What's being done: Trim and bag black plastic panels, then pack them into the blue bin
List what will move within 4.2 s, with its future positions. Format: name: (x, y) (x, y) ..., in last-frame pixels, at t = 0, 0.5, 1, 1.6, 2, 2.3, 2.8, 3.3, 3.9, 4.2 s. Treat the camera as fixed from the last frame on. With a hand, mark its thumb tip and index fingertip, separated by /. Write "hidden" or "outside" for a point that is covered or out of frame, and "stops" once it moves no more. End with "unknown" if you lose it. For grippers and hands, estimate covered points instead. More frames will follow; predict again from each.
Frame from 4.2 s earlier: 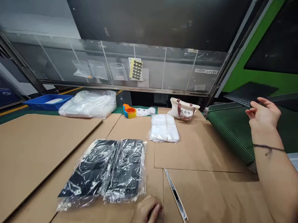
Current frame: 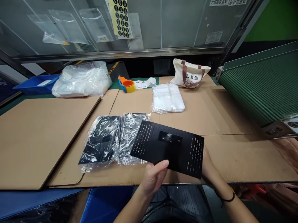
black slotted plastic panel: (169, 148) (180, 147) (184, 154) (195, 151) (195, 150) (190, 151) (179, 149) (181, 147) (181, 145) (185, 146)
left hand: (167, 159)/(164, 140) (162, 155)/(169, 148) (149, 148)/(156, 145) (156, 144)/(166, 141) (155, 140)/(158, 131) (151, 140)/(151, 131) (146, 142)/(144, 128) (156, 151)/(141, 131) (158, 153)/(138, 138) (160, 156)/(140, 139)
right hand: (189, 144)/(184, 145) (211, 146)/(200, 145) (220, 143)/(202, 148) (232, 143)/(210, 141) (241, 147)/(211, 138) (242, 150)/(202, 145) (200, 162)/(193, 153) (208, 156)/(244, 146) (204, 155)/(242, 143) (206, 153)/(237, 140)

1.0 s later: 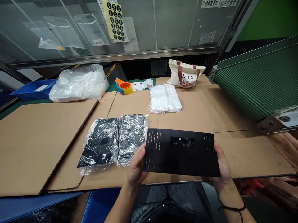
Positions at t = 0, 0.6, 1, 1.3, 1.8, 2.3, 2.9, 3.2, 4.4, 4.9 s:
black slotted plastic panel: (181, 152) (191, 149) (191, 148) (186, 149) (176, 147) (176, 145) (177, 144) (181, 144) (183, 123) (206, 102)
left hand: (146, 147)/(153, 145) (153, 143)/(163, 141) (152, 140)/(154, 131) (148, 140)/(148, 131) (142, 142)/(141, 128) (153, 150)/(137, 132) (155, 153)/(135, 138) (157, 155)/(137, 139) (149, 135)/(145, 115) (166, 108)/(165, 104)
right hand: (215, 140)/(198, 146) (226, 139)/(206, 139) (235, 143)/(207, 135) (235, 146)/(198, 143) (196, 159)/(189, 151) (203, 153)/(236, 142) (200, 153)/(234, 139) (202, 151)/(229, 136) (196, 137)/(197, 132) (205, 114)/(206, 113)

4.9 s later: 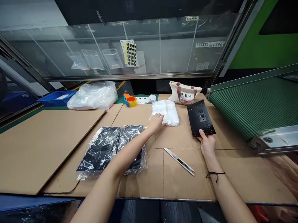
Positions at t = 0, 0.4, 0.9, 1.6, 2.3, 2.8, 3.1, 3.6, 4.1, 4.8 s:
black slotted plastic panel: (201, 118) (198, 119) (191, 119) (186, 122) (178, 124) (176, 128) (176, 127) (176, 128) (171, 140) (175, 135)
left hand: (165, 122)/(164, 118) (162, 118)/(161, 115) (154, 115)/(157, 117) (161, 120)/(160, 120) (163, 118)/(161, 117) (161, 115)/(159, 114) (161, 113)/(160, 113) (157, 106)/(155, 105) (158, 111)/(158, 113) (165, 124)/(168, 124)
right hand: (200, 130)/(202, 129) (198, 130)/(200, 129) (194, 130)/(194, 130) (190, 132)/(188, 133) (187, 137)/(186, 138) (183, 138)/(183, 141) (183, 138)/(183, 140) (182, 138)/(182, 138) (186, 142)/(183, 142) (177, 148)/(179, 146)

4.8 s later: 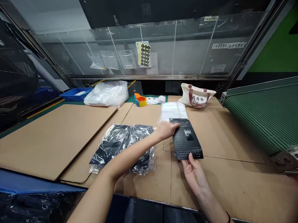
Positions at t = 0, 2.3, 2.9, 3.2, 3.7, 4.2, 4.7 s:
black slotted plastic panel: (186, 139) (153, 154) (136, 141) (141, 144) (145, 146) hidden hidden
stack of bagged black panels: (142, 151) (142, 151) (142, 151) (142, 151) (147, 149) (147, 155) (150, 149)
clear plastic bag: (175, 121) (155, 159) (138, 144) (142, 147) (145, 149) hidden hidden
left hand: (175, 127)/(178, 126) (141, 142)/(155, 143) (127, 136)/(127, 143) (132, 140)/(133, 134) (136, 145)/(137, 137) (127, 176)/(128, 138) (137, 160)/(135, 146)
right hand: (188, 154)/(189, 151) (166, 185)/(168, 176) (153, 183)/(152, 190) (153, 173)/(153, 174) (143, 146)/(145, 145) (142, 174)/(149, 143) (146, 163)/(151, 155)

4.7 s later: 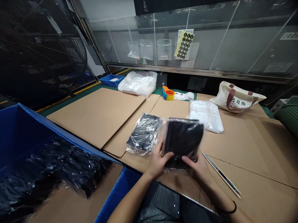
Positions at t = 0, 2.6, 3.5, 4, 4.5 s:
stack of bagged black panels: (182, 144) (181, 137) stops
black slotted plastic panel: hidden outside (228, 197) (226, 181) (226, 176)
left hand: (173, 151)/(168, 137) (211, 188)/(210, 182) (190, 162)/(194, 172) (192, 151)/(196, 157) (194, 147)/(196, 152)
right hand: (181, 156)/(182, 149) outside (279, 198)/(258, 191) (273, 185)/(256, 176) (275, 183)/(250, 173)

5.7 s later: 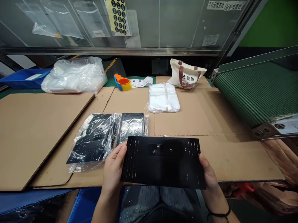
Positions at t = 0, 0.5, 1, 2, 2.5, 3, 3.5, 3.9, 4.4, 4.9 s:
black slotted plastic panel: (163, 162) (161, 160) (163, 151) (162, 152) (190, 112) (197, 109) (197, 108) (195, 110) (193, 110) (193, 110)
left hand: (128, 145)/(131, 141) (126, 157)/(122, 140) (135, 162)/(120, 150) (137, 169)/(118, 152) (136, 131)/(137, 116) (159, 111)/(158, 108) (159, 107)/(159, 103) (158, 111)/(157, 107) (153, 106)/(152, 105) (154, 110)/(152, 106)
right hand: (200, 153)/(184, 151) (187, 162)/(189, 147) (183, 162)/(207, 135) (181, 156)/(188, 135) (195, 128)/(194, 124) (197, 117)/(196, 116) (197, 117)/(196, 116) (196, 117)/(194, 116) (194, 118)/(192, 117) (194, 118)/(192, 117)

